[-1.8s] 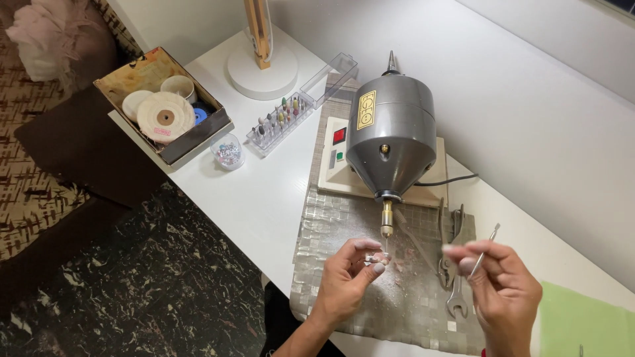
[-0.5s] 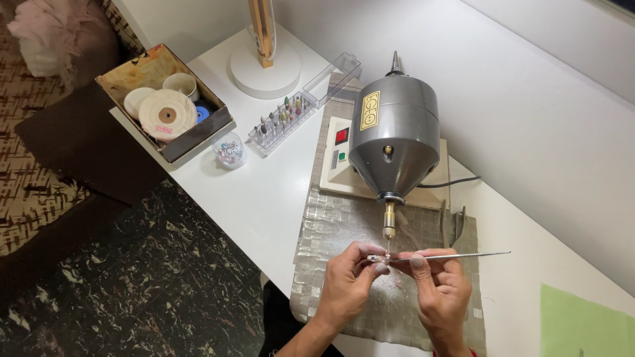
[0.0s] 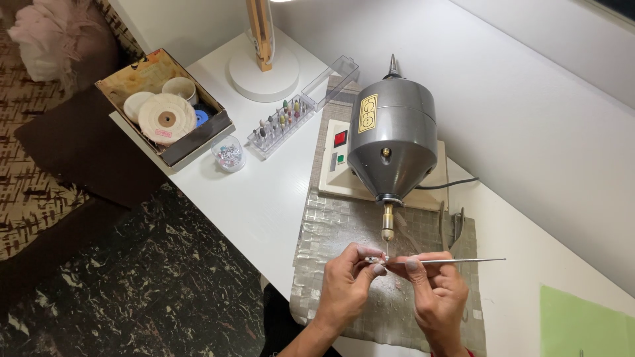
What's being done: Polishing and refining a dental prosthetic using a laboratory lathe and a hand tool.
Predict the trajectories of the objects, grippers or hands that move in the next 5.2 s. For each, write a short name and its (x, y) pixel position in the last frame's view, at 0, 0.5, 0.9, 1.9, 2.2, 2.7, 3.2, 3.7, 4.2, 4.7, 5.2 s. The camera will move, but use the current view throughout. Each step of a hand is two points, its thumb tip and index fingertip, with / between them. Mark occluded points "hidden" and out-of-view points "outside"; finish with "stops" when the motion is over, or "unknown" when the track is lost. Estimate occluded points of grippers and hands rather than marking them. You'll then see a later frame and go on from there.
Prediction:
thin metal dental carving tool: (444, 261) (443, 262) (453, 267) (460, 236) stops
right hand: (411, 261)/(412, 262) (410, 260)/(411, 262) (415, 260)/(414, 257) (387, 265)/(389, 259) (390, 269)/(397, 254) (389, 271)/(402, 215) (390, 271)/(401, 218) (389, 269)/(398, 220) stops

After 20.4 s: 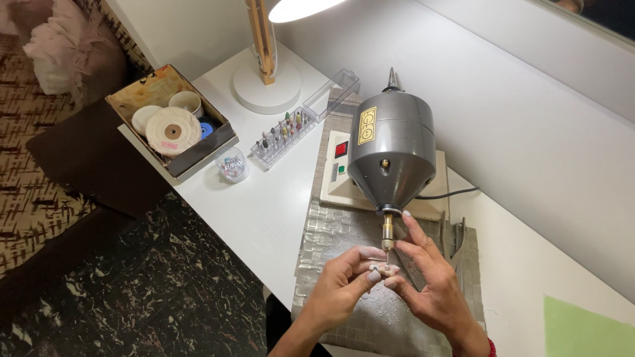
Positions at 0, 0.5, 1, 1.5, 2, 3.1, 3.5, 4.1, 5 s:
left hand: (382, 273)/(387, 259) (377, 276)/(384, 267) (380, 276)/(386, 272) (377, 272)/(384, 278) (379, 274)/(385, 275) (382, 274)/(385, 283) stops

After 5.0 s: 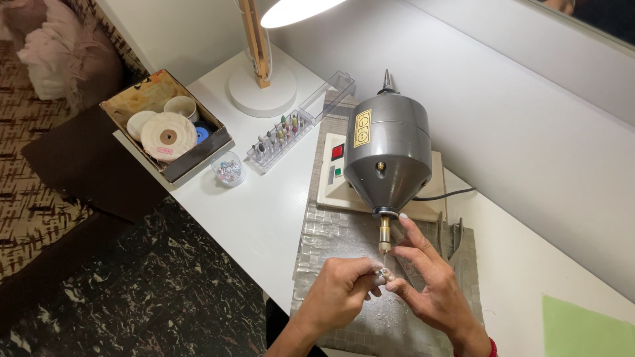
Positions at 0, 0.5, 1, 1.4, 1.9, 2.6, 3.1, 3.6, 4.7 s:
left hand: (379, 275)/(385, 285) (377, 278)/(382, 284) (380, 277)/(386, 279) (376, 278)/(386, 275) (378, 278)/(383, 276) (378, 276)/(384, 275) (376, 279)/(384, 272) (385, 278)/(389, 285) (387, 280)/(392, 283)

